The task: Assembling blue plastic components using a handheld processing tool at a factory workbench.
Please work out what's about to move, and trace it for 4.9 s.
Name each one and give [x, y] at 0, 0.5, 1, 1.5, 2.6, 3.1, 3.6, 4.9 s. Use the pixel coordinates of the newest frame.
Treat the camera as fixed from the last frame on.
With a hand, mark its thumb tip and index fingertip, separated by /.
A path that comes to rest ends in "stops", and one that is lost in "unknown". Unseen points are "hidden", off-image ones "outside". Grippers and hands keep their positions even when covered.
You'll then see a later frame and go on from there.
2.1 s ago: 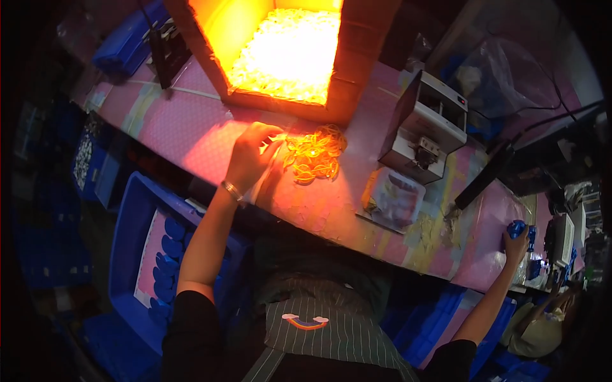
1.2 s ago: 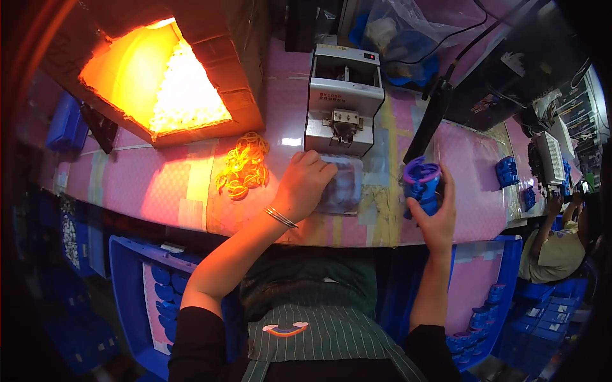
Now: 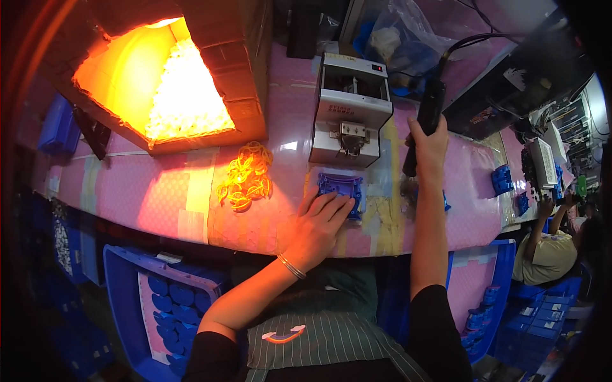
black electric screwdriver: [426, 122] [387, 94] [372, 129] [372, 156] [363, 118] [354, 138] [426, 127] [430, 135]
blue plastic housing half: [339, 191] [341, 190] [334, 189] [328, 185] [335, 189] [327, 189] [339, 190] [336, 202]
blue plastic housing half: [446, 202] [446, 202] [446, 202] [446, 202] [446, 202] [446, 202] [446, 202] [333, 193]
left hand: [339, 221]/[350, 200] [340, 221]/[352, 198] [341, 223]/[352, 201] [339, 223]/[347, 208] [340, 223]/[351, 201] [339, 225]/[345, 211] [342, 220]/[351, 200] [313, 214]/[318, 197]
right hand: [413, 115]/[425, 110] [358, 85]/[365, 85] [341, 130]/[346, 126] [330, 160]/[344, 147] [327, 120]/[331, 118] [313, 150]/[327, 131] [396, 119]/[394, 126] [338, 219]/[345, 165]

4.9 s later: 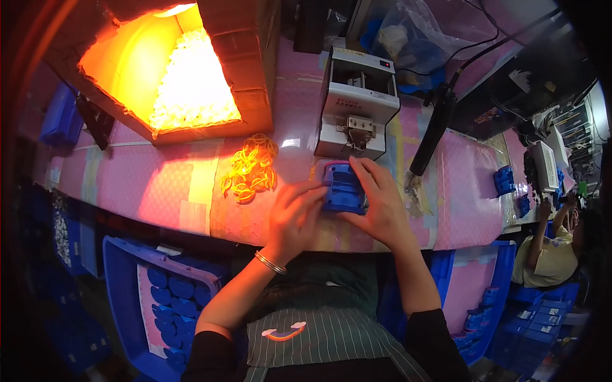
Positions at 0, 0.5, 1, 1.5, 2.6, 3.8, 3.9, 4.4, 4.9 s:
blue plastic housing half: [342, 197] [338, 195] [271, 238] [138, 275] hidden hidden hidden hidden hidden
blue plastic housing half: [344, 183] [346, 185] [258, 228] [139, 270] hidden hidden hidden hidden hidden
blue plastic housing half: [501, 180] [501, 180] [501, 180] [501, 180] [490, 163] [410, 197] [406, 195] [359, 188] [344, 187]
blue plastic housing half: [508, 180] [508, 180] [508, 180] [508, 180] [495, 169] [425, 195] [421, 193] [412, 193] [437, 189]
left hand: [318, 208]/[324, 191] [330, 218]/[330, 183] [257, 257]/[235, 224] [138, 267]/[131, 280] [200, 189]/[202, 188] [335, 186]/[337, 182] [334, 188]/[337, 183] [349, 217]/[347, 163] [339, 223]/[348, 190]
right hand: [343, 214]/[353, 159] [344, 219]/[365, 160] [324, 209]/[317, 184] [469, 161]/[463, 152] [482, 172]/[497, 168] [401, 211]/[439, 171] [395, 210]/[434, 168] [386, 208]/[424, 165] [423, 189]/[452, 165]

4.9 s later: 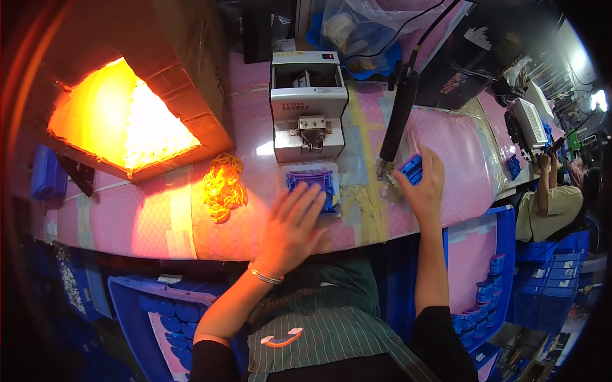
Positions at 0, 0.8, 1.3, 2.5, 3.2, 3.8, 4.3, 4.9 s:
black electric screwdriver: [399, 115] [358, 79] [334, 105] [327, 96] [346, 77] [301, 107] [276, 123] [359, 83]
blue plastic housing half: [312, 188] [310, 186] [307, 186] [294, 182] [311, 187] [304, 189] [323, 178] [309, 191]
left hand: [316, 225]/[315, 191] [321, 217]/[326, 194] [319, 216]/[327, 193] [306, 208]/[307, 191] [321, 218]/[325, 195] [321, 217]/[325, 195] [305, 221]/[309, 211] [300, 206]/[302, 187]
right hand: [399, 172]/[424, 142] [322, 71]/[330, 72] [298, 109]/[308, 98] [285, 111]/[308, 87] [311, 75]/[318, 79] [274, 117]/[281, 108] [250, 149]/[268, 120] [329, 99]/[353, 84]

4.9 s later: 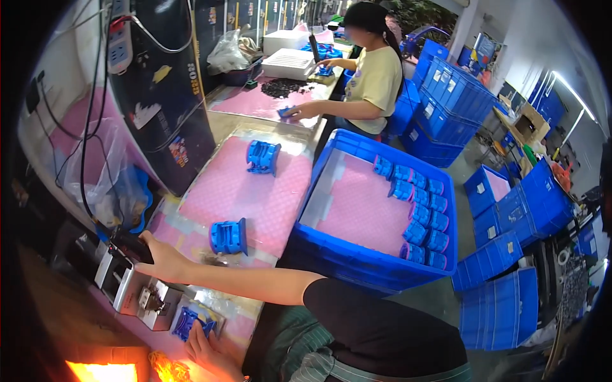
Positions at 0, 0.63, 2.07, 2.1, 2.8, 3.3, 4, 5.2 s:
black electric screwdriver: [132, 246] [172, 235] stops
blue plastic housing half: [194, 325] [193, 324] [199, 326] [198, 326] outside outside hidden hidden
blue plastic housing half: [229, 237] [226, 237] [178, 330] [177, 331] outside outside hidden hidden
blue plastic housing half: [271, 159] [271, 159] [271, 159] [271, 159] [271, 159] [271, 159] hidden [254, 198]
left hand: [209, 333]/[196, 323] [210, 330]/[196, 322] [219, 337]/[197, 322] [218, 337]/[195, 322] outside outside outside outside
right hand: [139, 268]/[139, 240] [249, 255]/[224, 233] [217, 326]/[172, 306] [216, 330]/[171, 307] [187, 354]/[174, 339] [192, 216]/[189, 213] [260, 142]/[256, 115] [260, 200]/[250, 173]

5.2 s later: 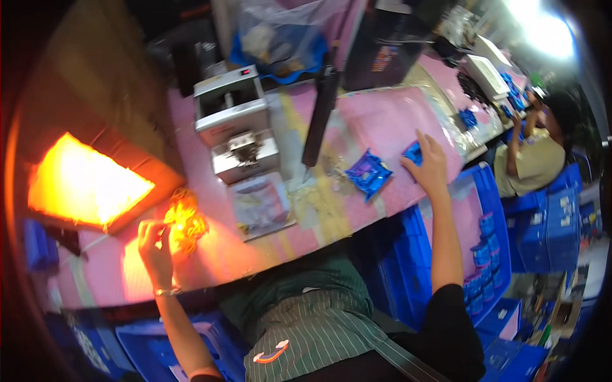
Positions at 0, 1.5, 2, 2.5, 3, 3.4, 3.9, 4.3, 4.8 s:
black electric screwdriver: [320, 115] [320, 115] [310, 94] [239, 96] [255, 138] [264, 145] [267, 158] [272, 91] [238, 117]
blue plastic housing half: [368, 174] [279, 196] [280, 194] [280, 193] [276, 195] [273, 194] [269, 194] [277, 194] [276, 195]
left hand: [169, 229]/[166, 225] [276, 228]/[278, 202] stops
right hand: [407, 158]/[420, 131] [328, 135]/[347, 110] [281, 88]/[294, 76] [222, 99]/[226, 109] [232, 156]/[234, 146] [234, 170]/[239, 148] [233, 176]/[240, 161] [240, 93]/[247, 103] [211, 126]/[217, 122]

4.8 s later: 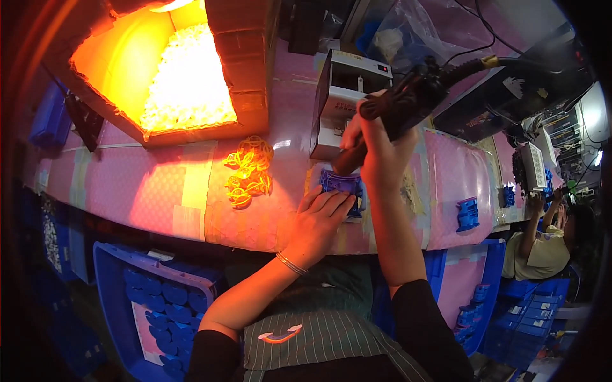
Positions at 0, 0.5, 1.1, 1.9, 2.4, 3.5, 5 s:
black electric screwdriver: [394, 113] [367, 128] [381, 124] [431, 141] stops
blue plastic housing half: [340, 188] [333, 187] [330, 185] [334, 187] [338, 193] [338, 196] [136, 309]
blue plastic housing half: [467, 215] [467, 215] [467, 215] [471, 214] [403, 196] [345, 186] [137, 303]
left hand: [339, 218]/[351, 196] [339, 222]/[349, 200] [336, 218]/[347, 201] [332, 218]/[344, 197] [311, 205]/[319, 194] [329, 221]/[341, 199] [139, 303]/[131, 311]
right hand: [364, 104]/[365, 103] [330, 136]/[342, 120] [347, 122]/[355, 121] [455, 228]/[468, 192] [391, 220]/[413, 171] [339, 213]/[347, 164] [479, 164]/[475, 157]

